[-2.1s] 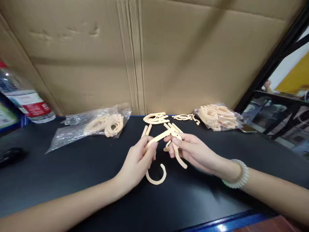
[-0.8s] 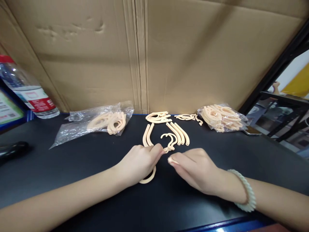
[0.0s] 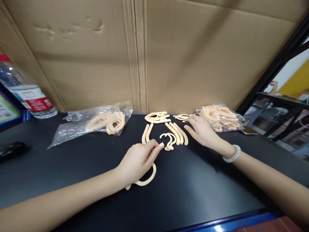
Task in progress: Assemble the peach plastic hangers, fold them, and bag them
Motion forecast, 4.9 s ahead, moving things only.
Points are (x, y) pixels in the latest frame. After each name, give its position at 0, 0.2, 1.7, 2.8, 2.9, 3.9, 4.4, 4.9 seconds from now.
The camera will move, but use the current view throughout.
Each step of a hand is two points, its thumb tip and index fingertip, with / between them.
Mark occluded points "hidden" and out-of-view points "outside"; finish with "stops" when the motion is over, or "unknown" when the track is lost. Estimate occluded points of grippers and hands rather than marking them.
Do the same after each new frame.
peach plastic hanger arm: (145, 164) (143, 160) (149, 147) (123, 150) (121, 151) (142, 138) (144, 134) (146, 133)
peach plastic hanger hook: (150, 179) (150, 169) (175, 151) (182, 142) (182, 142) (183, 134) (166, 140) (166, 132)
left hand: (160, 147)/(156, 156) (156, 139)/(155, 148) (163, 156)/(164, 158) (142, 153)/(146, 153) (143, 153)/(146, 152) (135, 148)/(145, 149) (156, 150)/(157, 146) (155, 146)/(157, 142)
right hand: (185, 126)/(184, 122) (179, 134)/(174, 131) (168, 158)/(172, 158) (174, 146)/(175, 149) (175, 144)/(175, 149) (180, 138)/(177, 134) (171, 154)/(162, 146) (178, 136)/(169, 129)

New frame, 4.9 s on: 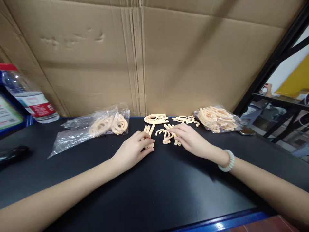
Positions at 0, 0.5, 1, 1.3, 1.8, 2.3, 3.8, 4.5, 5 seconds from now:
peach folding hanger body: (155, 121) (155, 121) (155, 121) (155, 121) (158, 117) hidden (154, 147) (158, 159) (152, 172)
peach hanger end extension: hidden hidden hidden hidden hidden hidden hidden (183, 133) (186, 146)
peach slotted hanger arm: hidden hidden hidden hidden hidden hidden (166, 152) (161, 157) (153, 175)
left hand: (153, 147)/(155, 144) (153, 148)/(154, 146) (153, 147)/(154, 145) (152, 135)/(152, 133) (159, 117)/(158, 113) unknown
right hand: (175, 137)/(167, 131) (180, 148)/(173, 141) (178, 142)/(176, 140) (177, 139)/(178, 139) (181, 134)/(182, 135) (185, 129)/(185, 131) (176, 139)/(183, 140) (174, 143)/(178, 140) (171, 152)/(168, 153)

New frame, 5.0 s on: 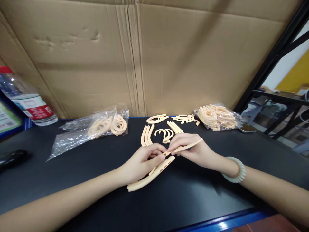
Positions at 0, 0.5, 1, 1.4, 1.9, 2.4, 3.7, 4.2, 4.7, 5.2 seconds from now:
peach folding hanger body: (152, 174) (151, 183) (151, 175) (151, 174) (146, 164) (152, 158) (150, 148) stops
peach hanger end extension: (186, 146) (187, 181) (235, 174) (196, 118) (187, 119) hidden hidden hidden hidden hidden
peach slotted hanger arm: (154, 176) (151, 186) (153, 176) (153, 175) (143, 161) (148, 157) (184, 147) (193, 112) (189, 131) (181, 132)
left hand: (167, 156)/(169, 157) (167, 159)/(165, 168) (167, 152)/(165, 166) (168, 151)/(165, 165) (164, 149)/(166, 146) (151, 129)/(162, 139) (154, 135)/(153, 141) (152, 136)/(152, 143) (152, 137)/(153, 143) (154, 137)/(153, 144)
right hand: (171, 152)/(168, 154) (173, 164)/(177, 166) (204, 141)/(197, 144) (197, 123)/(192, 118) (176, 147)/(167, 145) (162, 171)/(159, 169) (169, 158)/(170, 165) (193, 120)/(187, 121) (190, 130)/(186, 133) (184, 141)/(175, 140)

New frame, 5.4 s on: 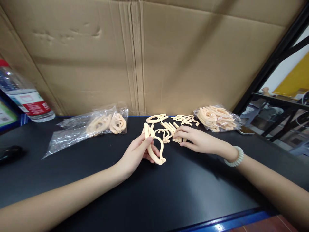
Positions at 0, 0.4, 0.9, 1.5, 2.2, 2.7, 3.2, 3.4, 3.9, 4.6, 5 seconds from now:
peach folding hanger body: (150, 149) (151, 149) (155, 154) (155, 156) (153, 152) (153, 149) (152, 150) (146, 163) (147, 168) (143, 168) (143, 166)
peach hanger end extension: hidden hidden hidden hidden (157, 152) (155, 153) (182, 152) (182, 162) (182, 170) (176, 157) (179, 150)
peach plastic hanger hook: (161, 144) (161, 144) (166, 152) (168, 156) (167, 173) (163, 172) (161, 181) (154, 188) (153, 190) (148, 182) (150, 177)
left hand: (154, 136)/(154, 144) (156, 136)/(155, 144) (162, 142)/(160, 148) (163, 142)/(163, 153) (161, 144)/(160, 155) (159, 141)/(158, 148) (159, 143)/(159, 143) (162, 149)/(161, 145) (159, 155)/(163, 157) (157, 151)/(154, 161) (159, 147)/(158, 158)
right hand: (181, 143)/(172, 140) (181, 144)/(171, 139) (179, 144)/(176, 142) (174, 161)/(169, 164) (172, 146)/(165, 143) (172, 149)/(162, 142) (172, 140)/(170, 140) (168, 148)/(165, 155) (164, 154)/(168, 165) (170, 159)/(171, 165) (177, 141)/(172, 143)

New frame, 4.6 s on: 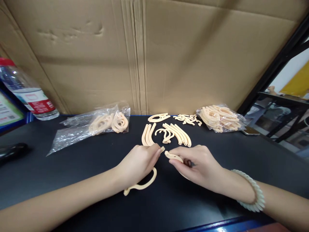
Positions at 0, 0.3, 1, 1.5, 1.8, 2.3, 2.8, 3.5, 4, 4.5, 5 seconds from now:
peach folding hanger body: (144, 168) (144, 167) (143, 166) (142, 165) (145, 164) (150, 159) (150, 156) (154, 152) (150, 151) (148, 154) (149, 154)
peach hanger end extension: (178, 159) (181, 152) (191, 121) (188, 119) hidden hidden hidden hidden hidden hidden hidden
peach plastic hanger hook: (149, 182) (151, 177) (154, 176) (158, 173) (159, 163) (165, 153) (177, 151) (179, 153) (179, 153) (178, 156) (178, 158)
left hand: (159, 151)/(155, 161) (161, 148)/(160, 158) (162, 146)/(160, 152) (160, 142)/(156, 148) (157, 136)/(151, 142) (154, 134)/(149, 140) (150, 139)/(149, 127) (158, 145)/(164, 133) (167, 161)/(169, 159) (165, 159)/(162, 163) (167, 161)/(162, 165)
right hand: (172, 160)/(173, 166) (179, 142)/(174, 144) (195, 132)/(184, 123) (180, 139)/(171, 133) (169, 173)/(156, 167) (165, 175)/(162, 167) (168, 162)/(171, 161) (168, 160)/(173, 158) (168, 159)/(175, 159) (167, 163)/(173, 162) (166, 168)/(171, 161)

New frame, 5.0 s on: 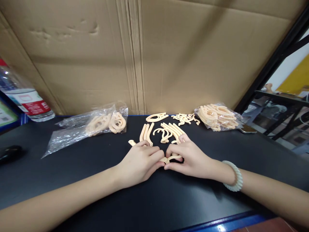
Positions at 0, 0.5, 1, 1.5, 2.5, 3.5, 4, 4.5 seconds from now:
peach folding hanger body: (147, 154) (147, 153) (149, 139) (151, 138) (149, 135) (147, 133) (148, 134) (151, 133)
peach plastic hanger hook: (176, 157) (177, 154) (176, 151) (188, 115) (160, 134) stops
left hand: (164, 161)/(159, 165) (164, 162)/(161, 168) (150, 151)/(154, 152) (147, 148)/(155, 150) (147, 144)/(154, 147) (143, 148)/(149, 146) (143, 147)/(150, 146) (145, 147)/(152, 144)
right hand: (163, 167)/(169, 161) (164, 159)/(171, 161) (164, 156)/(169, 158) (185, 132)/(182, 128) (171, 147)/(164, 143) (178, 133)/(174, 129) (180, 146)/(173, 142) (178, 140)/(177, 141)

